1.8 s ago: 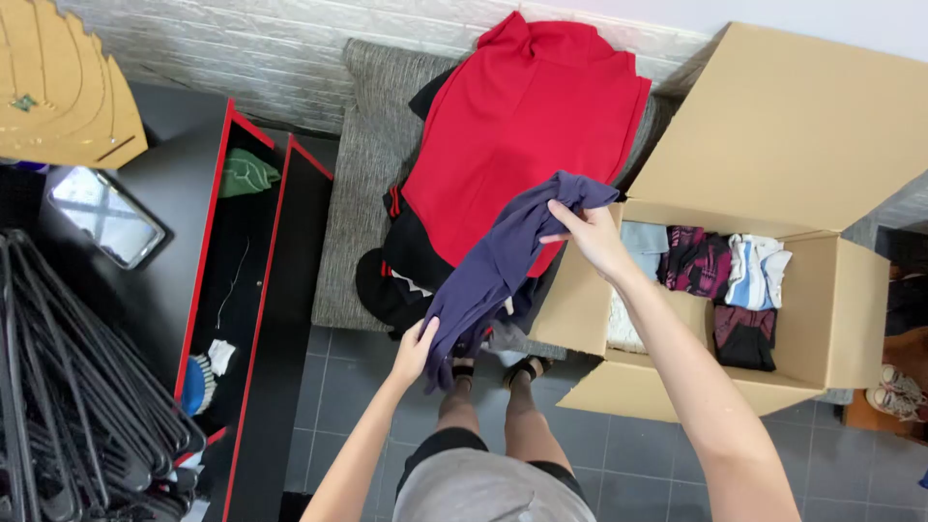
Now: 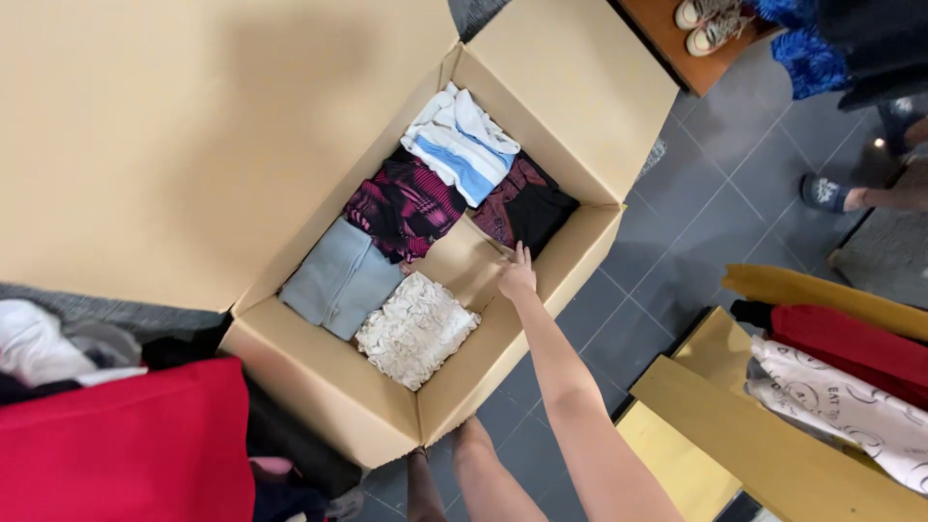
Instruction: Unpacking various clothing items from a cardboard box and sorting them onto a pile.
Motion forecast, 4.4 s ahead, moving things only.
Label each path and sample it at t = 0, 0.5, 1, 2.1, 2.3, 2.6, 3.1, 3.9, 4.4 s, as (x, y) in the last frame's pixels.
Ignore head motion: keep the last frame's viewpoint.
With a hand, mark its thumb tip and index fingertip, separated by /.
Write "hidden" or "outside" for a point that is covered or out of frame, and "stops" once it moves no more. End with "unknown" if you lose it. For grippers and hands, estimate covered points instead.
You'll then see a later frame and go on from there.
maroon and black zip jacket: (525, 207) (524, 203) (500, 238) outside outside outside outside outside outside
right hand: (499, 273)/(497, 264) (515, 250)/(515, 247) (499, 242)/(505, 248) outside outside outside outside unknown

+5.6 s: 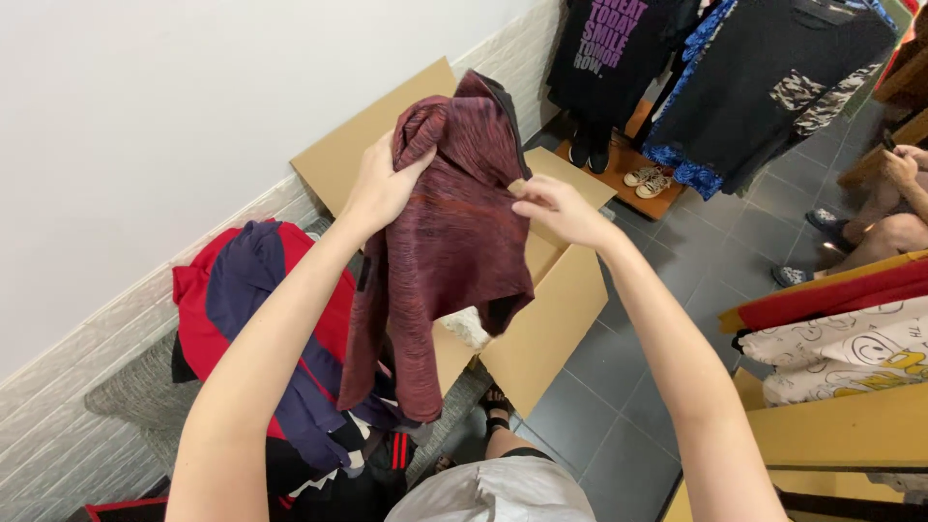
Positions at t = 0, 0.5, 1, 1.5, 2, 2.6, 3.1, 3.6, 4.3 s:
maroon and black zip jacket: (442, 232) (483, 199) (479, 215) (468, 227) (469, 286) (465, 258) (416, 294) (367, 374) (270, 346)
left hand: (437, 146)/(430, 137) (386, 162)/(368, 171) (375, 127)/(360, 129) (419, 114)/(435, 118) (476, 168)/(471, 164) (425, 286)/(431, 278) (310, 312)/(315, 297) (311, 437)/(306, 416) (157, 356)/(144, 352)
right hand: (514, 207)/(515, 200) (565, 138)/(574, 142) (572, 157)/(604, 153) (527, 172)/(534, 162) (457, 217)/(460, 214) (479, 152)/(470, 151) (441, 222)/(450, 217) (368, 317)/(384, 315) (271, 265)/(278, 261)

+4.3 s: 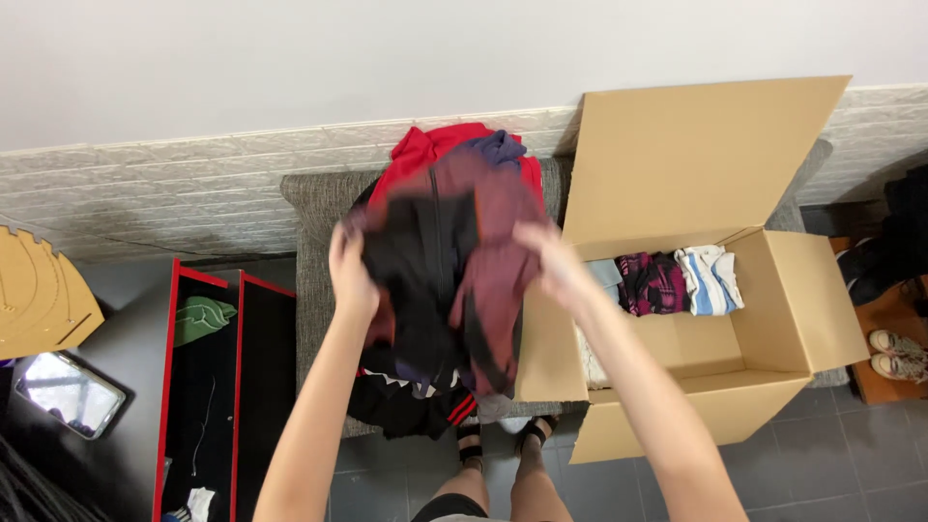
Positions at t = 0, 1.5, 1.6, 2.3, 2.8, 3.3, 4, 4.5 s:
maroon and black zip jacket: (442, 276) (465, 233) stops
white ruffled top: (592, 362) (592, 362) (592, 362) (601, 348) (651, 336) (820, 383) outside outside
left hand: (360, 230)/(352, 215) (500, 426)/(502, 427) (497, 439)/(501, 439) (528, 464)/(530, 471) (553, 440)/(555, 443) (635, 393)/(631, 390) (698, 416)/(725, 414) (821, 259)/(892, 253)
right hand: (512, 227)/(514, 217) (608, 379)/(603, 376) (609, 374)/(601, 373) (597, 375)/(600, 371) (653, 379)/(653, 358) (799, 382)/(814, 367) outside outside

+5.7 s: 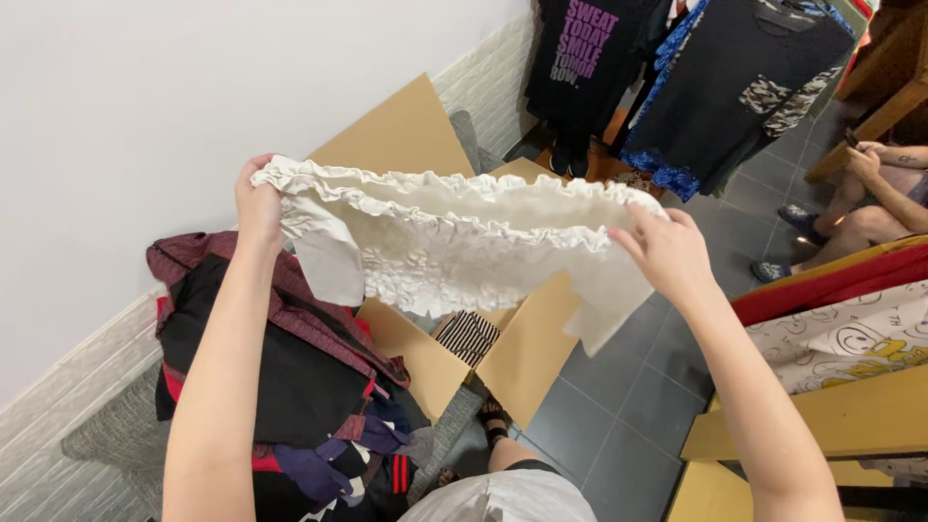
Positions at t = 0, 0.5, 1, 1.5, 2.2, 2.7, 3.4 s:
white ruffled top: (457, 244) (489, 216) (501, 252) (476, 278) (517, 250) (515, 273) (439, 331)
left hand: (281, 186)/(284, 156) (295, 210)/(311, 181) (458, 227)/(486, 230) (492, 231)/(502, 210) (358, 215)/(350, 176) (336, 232)/(344, 211) (422, 375)/(370, 314)
right hand: (610, 230)/(625, 210) (652, 208)/(676, 175) (531, 212)/(504, 183) (473, 295)/(492, 238) (695, 198)/(702, 171) (696, 223)/(691, 209) (488, 328)/(487, 309)

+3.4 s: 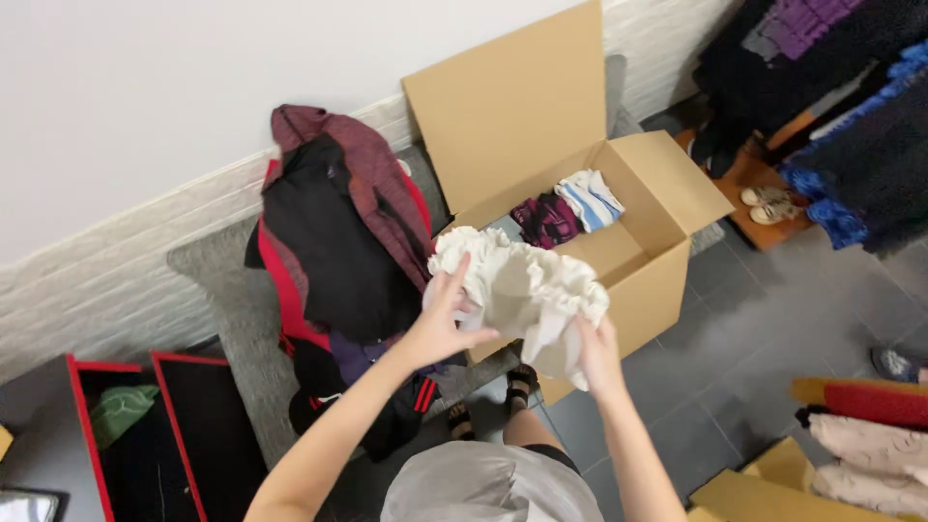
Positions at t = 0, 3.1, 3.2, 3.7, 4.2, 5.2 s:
white ruffled top: (522, 294) (315, 217) stops
pink and black patterned top: (547, 220) (551, 206) (562, 191) (539, 187) (551, 134) (536, 166)
left hand: (497, 337)/(466, 256) (515, 395)/(516, 389) (520, 343)/(525, 347) (577, 138)/(552, 161) (552, 55)/(560, 86) (506, 74)/(531, 94)
right hand: (577, 315)/(582, 294) (565, 205)/(564, 208) (579, 194)/(576, 196) (555, 231)/(552, 218) (523, 263)/(529, 248) (589, 241)/(633, 224)

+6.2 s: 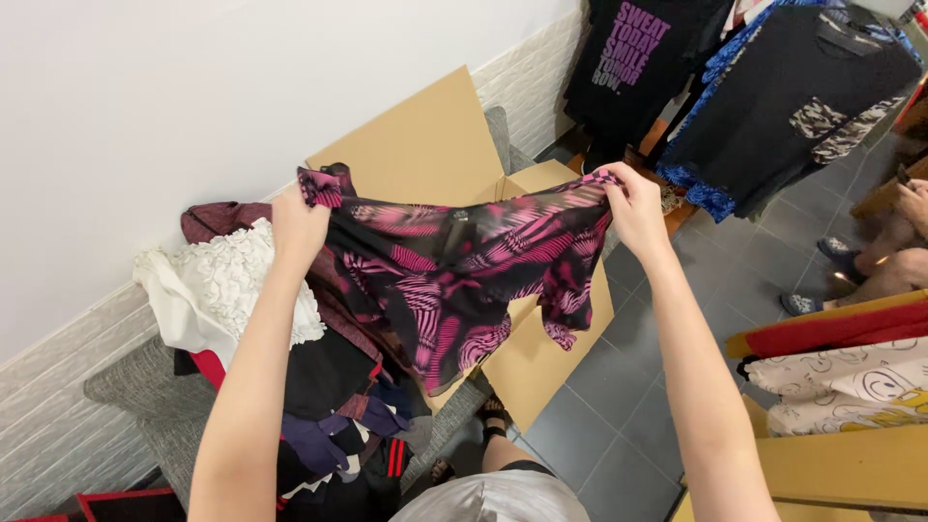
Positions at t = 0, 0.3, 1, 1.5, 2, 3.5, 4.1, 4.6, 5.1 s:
pink and black patterned top: (457, 268) (466, 253) (459, 241) (469, 247) (477, 286) (439, 264) (417, 299) (288, 382) (285, 448)
left hand: (326, 187)/(318, 179) (298, 154)/(306, 181) (285, 177)/(301, 157) (284, 180)/(301, 175) (397, 217)/(416, 229) (334, 240)/(345, 208) (408, 284)/(406, 286) (235, 326)/(244, 313) (163, 445)/(169, 442)
right hand: (604, 186)/(589, 174) (636, 150)/(619, 144) (651, 160)/(653, 152) (639, 168)/(634, 162) (591, 149)/(576, 152) (586, 198)/(554, 194) (390, 250)/(366, 243) (363, 435)/(341, 416) (375, 445)/(363, 436)

